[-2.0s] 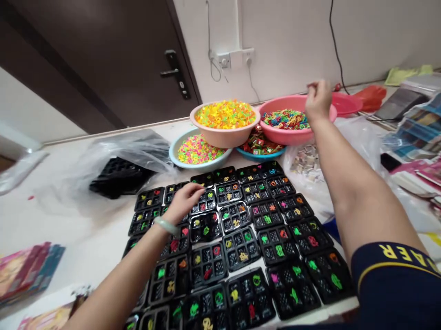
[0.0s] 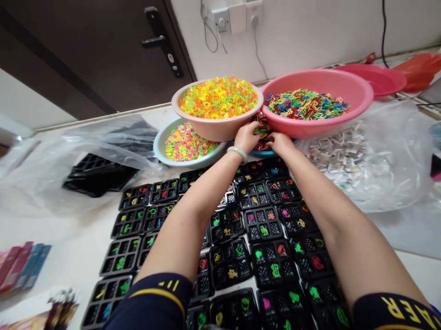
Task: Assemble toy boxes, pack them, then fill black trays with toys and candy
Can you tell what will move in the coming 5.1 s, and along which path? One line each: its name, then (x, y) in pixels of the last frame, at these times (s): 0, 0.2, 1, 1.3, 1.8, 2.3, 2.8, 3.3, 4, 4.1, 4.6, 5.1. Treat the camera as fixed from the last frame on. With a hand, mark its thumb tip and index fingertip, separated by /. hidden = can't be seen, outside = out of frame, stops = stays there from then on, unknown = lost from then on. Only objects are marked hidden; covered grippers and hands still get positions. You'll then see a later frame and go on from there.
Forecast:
bunch of candy packets: (262, 131) (256, 133) (219, 203) (218, 208) (215, 214) (233, 226) (267, 255) (290, 272) (263, 266) (261, 267) (256, 271) (248, 276)
green candy packet: hidden hidden (274, 165) (276, 161) (282, 173) (286, 182) stops
left hand: (262, 134)/(263, 128) (261, 134)/(253, 127) (223, 202)/(221, 192) (222, 207)/(219, 197) (220, 214)/(218, 203) (239, 227)/(235, 213) (276, 270)/(270, 243) (300, 295)/(291, 265) (274, 275)/(266, 252) (272, 276)/(265, 253) (267, 278)/(258, 253) (256, 284)/(248, 257)
right hand: (265, 146)/(265, 141) (263, 146)/(265, 143) (276, 158)/(279, 162) (282, 158)/(282, 159) (284, 169)/(281, 166) (298, 205)/(296, 200) (282, 241)/(276, 230) (307, 269)/(302, 248) (336, 256)/(327, 243) (340, 263)/(333, 249) (349, 285)/(341, 270) (331, 302)/(323, 287)

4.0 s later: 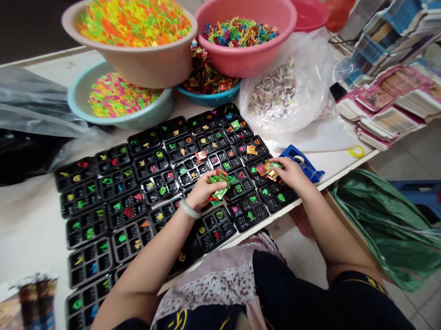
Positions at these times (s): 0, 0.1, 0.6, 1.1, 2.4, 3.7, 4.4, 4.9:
bunch of candy packets: (221, 184) (220, 185) (216, 189) (211, 195) (198, 197) (195, 196) (183, 199) (171, 199)
yellow-green candy packet: hidden hidden hidden hidden hidden (256, 159) (224, 161) (224, 161)
left hand: (229, 185)/(224, 176) (227, 185)/(223, 177) (224, 188)/(218, 179) (216, 195)/(210, 184) (205, 195)/(199, 185) (201, 194)/(197, 187) (188, 195)/(185, 188) (176, 195)/(174, 189)
right hand: (274, 167)/(269, 161) (276, 170)/(272, 163) (282, 181)/(278, 175) (269, 190)/(265, 185) (263, 170)/(261, 162) (258, 157)/(260, 158) (220, 140)/(221, 143) (201, 125)/(201, 123)

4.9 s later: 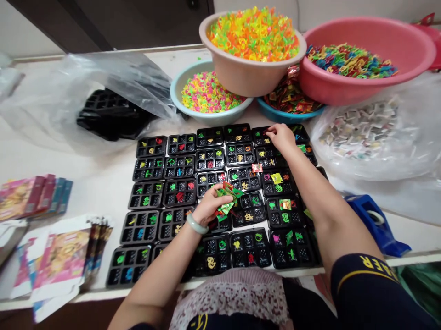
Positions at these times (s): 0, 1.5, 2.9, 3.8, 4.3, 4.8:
bunch of candy packets: (227, 200) (227, 201) (224, 214) (227, 229) (222, 219) (225, 207)
left hand: (234, 199)/(230, 190) (236, 200)/(227, 190) (231, 214)/(223, 202) (233, 234)/(230, 217) (229, 219)/(225, 205) (235, 204)/(230, 195)
right hand: (266, 134)/(266, 132) (319, 207)/(315, 202) (311, 218)/(312, 213) (238, 233)/(237, 220) (251, 204)/(251, 200) (242, 179)/(245, 179)

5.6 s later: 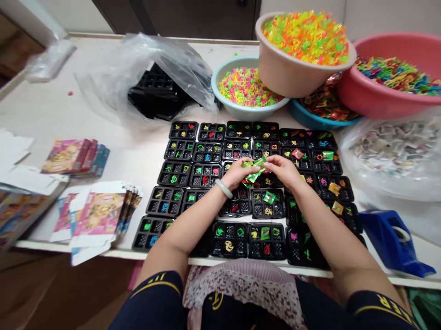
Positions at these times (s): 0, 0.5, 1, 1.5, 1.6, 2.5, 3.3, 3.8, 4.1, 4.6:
bunch of candy packets: (253, 172) (246, 164) (244, 154) (228, 149) (222, 150) (213, 154) (218, 164) (213, 169) (207, 181) (210, 208)
light green candy packet: hidden hidden hidden (238, 137) (240, 128) hidden (243, 128) stops
left hand: (261, 170)/(254, 163) (253, 159)/(246, 155) (254, 150)/(247, 148) (235, 145)/(230, 142) (231, 145)/(226, 142) (219, 146)/(214, 146) (219, 148)/(214, 153) (216, 157)/(210, 159) (211, 172)/(206, 172) (211, 197)/(206, 195)
right hand: (262, 165)/(265, 163) (270, 141)/(269, 140) (268, 126)/(269, 129) (239, 137)/(243, 139) (243, 129)/(245, 130) (237, 127)/(237, 128) (222, 171)/(215, 163) (244, 167)/(244, 169) (240, 184)/(240, 183) (218, 219)/(219, 210)

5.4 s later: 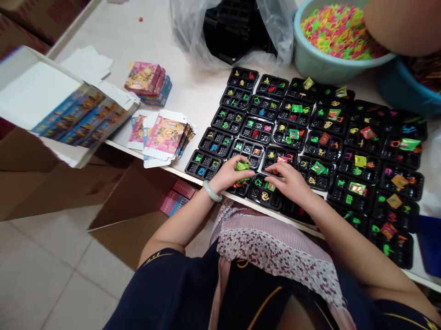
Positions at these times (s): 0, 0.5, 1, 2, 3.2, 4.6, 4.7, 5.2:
bunch of candy packets: (242, 171) (234, 173) (218, 172) (233, 145) (236, 116) (236, 91) (232, 92) (229, 92)
green candy packet: hidden hidden hidden hidden (266, 103) (274, 84) stops
left hand: (257, 173)/(250, 165) (246, 182)/(242, 169) (229, 179)/(225, 162) (239, 146)/(235, 144) (246, 113)/(240, 114) (244, 84)/(239, 86) (237, 84)/(233, 87) (232, 89)/(230, 89)
right hand: (265, 180)/(264, 174) (242, 173)/(242, 169) (233, 171)/(231, 168) (241, 145)/(240, 142) (265, 98)/(271, 102) (237, 85)/(243, 89) (235, 86)/(240, 91) (249, 71)/(247, 70)

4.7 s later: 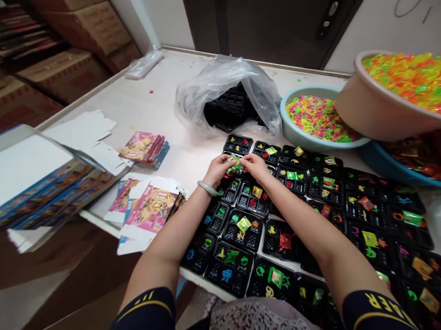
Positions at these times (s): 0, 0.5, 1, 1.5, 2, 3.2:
bunch of candy packets: (234, 165) (231, 161) (225, 157) (213, 173) (208, 189) (179, 233)
left hand: (240, 160)/(235, 159) (234, 159)/(232, 158) (229, 154)/(229, 153) (217, 168)/(215, 162) (213, 187)/(210, 177) (184, 234)/(182, 220)
right hand: (236, 159)/(241, 161) (249, 138)/(247, 137) (242, 151)/(239, 150) (232, 167)/(232, 166) (214, 189)/(214, 188) (206, 235)/(207, 233)

